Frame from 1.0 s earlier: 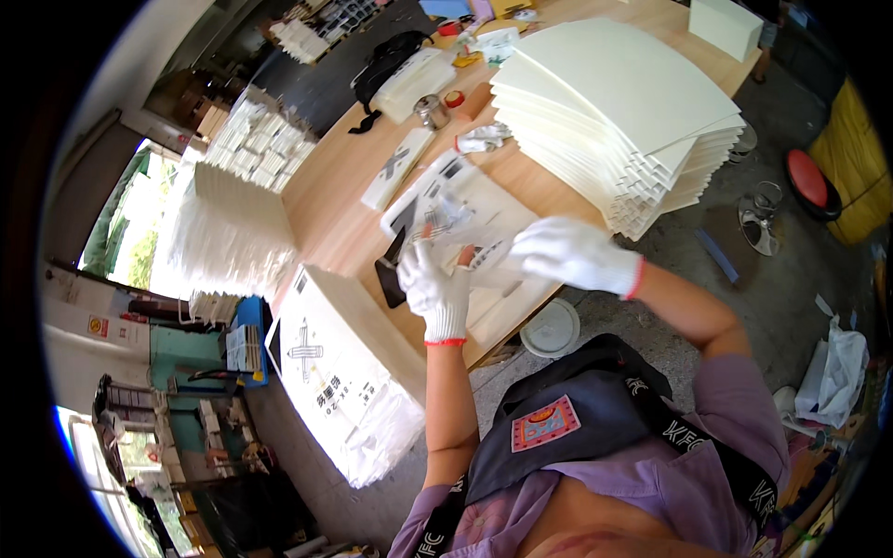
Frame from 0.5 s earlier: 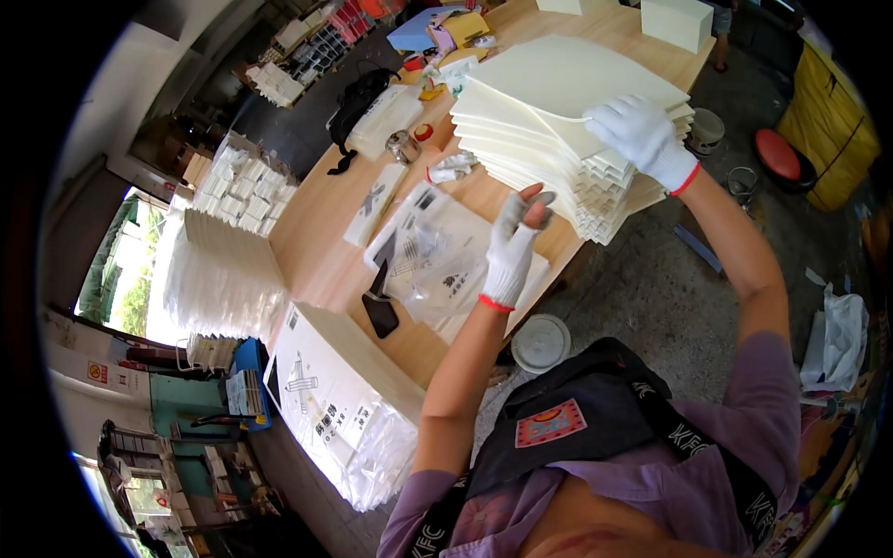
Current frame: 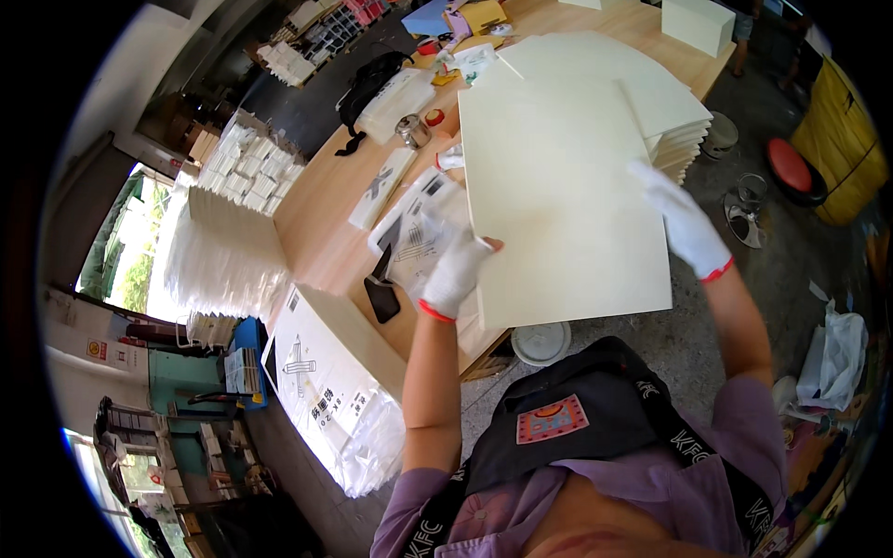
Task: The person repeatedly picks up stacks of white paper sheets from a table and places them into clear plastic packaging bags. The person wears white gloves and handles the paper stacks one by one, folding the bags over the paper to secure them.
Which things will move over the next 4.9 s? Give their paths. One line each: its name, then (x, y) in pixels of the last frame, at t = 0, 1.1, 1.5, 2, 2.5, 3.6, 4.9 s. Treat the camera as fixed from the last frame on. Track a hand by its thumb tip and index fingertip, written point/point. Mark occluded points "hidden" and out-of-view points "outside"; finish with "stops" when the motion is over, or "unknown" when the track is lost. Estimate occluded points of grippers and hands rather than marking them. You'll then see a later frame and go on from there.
clear printed plastic bag: (424, 244) (448, 268) (449, 263) (456, 300) (460, 307) (318, 393) (321, 394)
stack of white paper sheets: (558, 202) (501, 284) (496, 287) (489, 323) (471, 307) (315, 384) (315, 385)
clear printed plastic bag: hidden hidden hidden (423, 229) (423, 229) (423, 229) (453, 248)
left hand: (494, 244)/(499, 227) (520, 343)/(531, 326) (502, 308)/(506, 293) (459, 365)/(452, 373) (483, 397)/(476, 402) (338, 472)/(350, 479) (478, 289)/(465, 279)
right hand: (651, 192)/(633, 169) (529, 285)/(523, 286) (517, 325)/(507, 305) (556, 302)/(569, 303) (575, 339)/(588, 337) (369, 385)/(401, 375) (494, 313)/(503, 325)

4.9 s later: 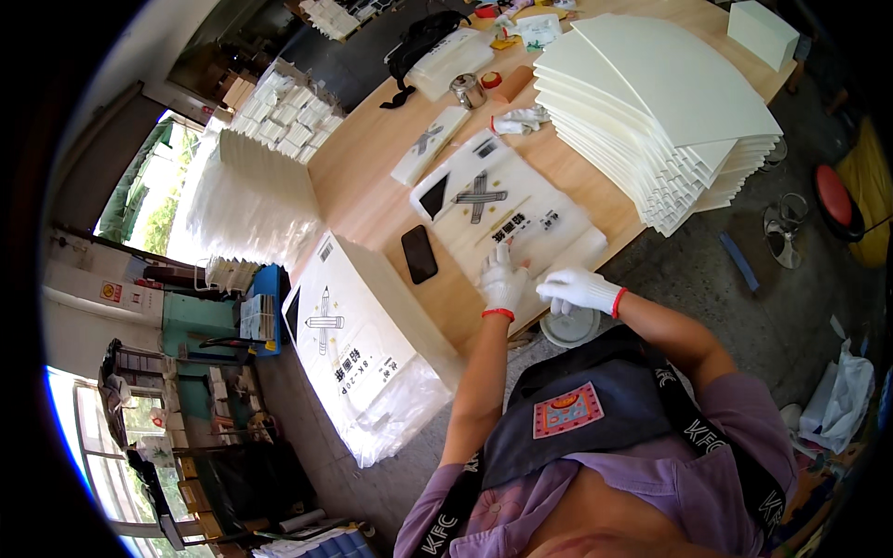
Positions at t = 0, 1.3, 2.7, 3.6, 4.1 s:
clear printed plastic bag: (509, 212) (501, 226) (489, 188) (488, 199) (523, 228)
stack of white paper sheets: (663, 81) (663, 81) (627, 166) (580, 236) (567, 251)
left hand: (526, 259)/(514, 246) (515, 218)/(508, 204) (548, 199)/(562, 193) (478, 220)/(473, 202) (577, 342)/(591, 321)
right hand: (541, 287)/(548, 300) (554, 244)/(555, 248) (721, 189)/(739, 159) (640, 292)/(646, 274) (591, 242)/(580, 252)

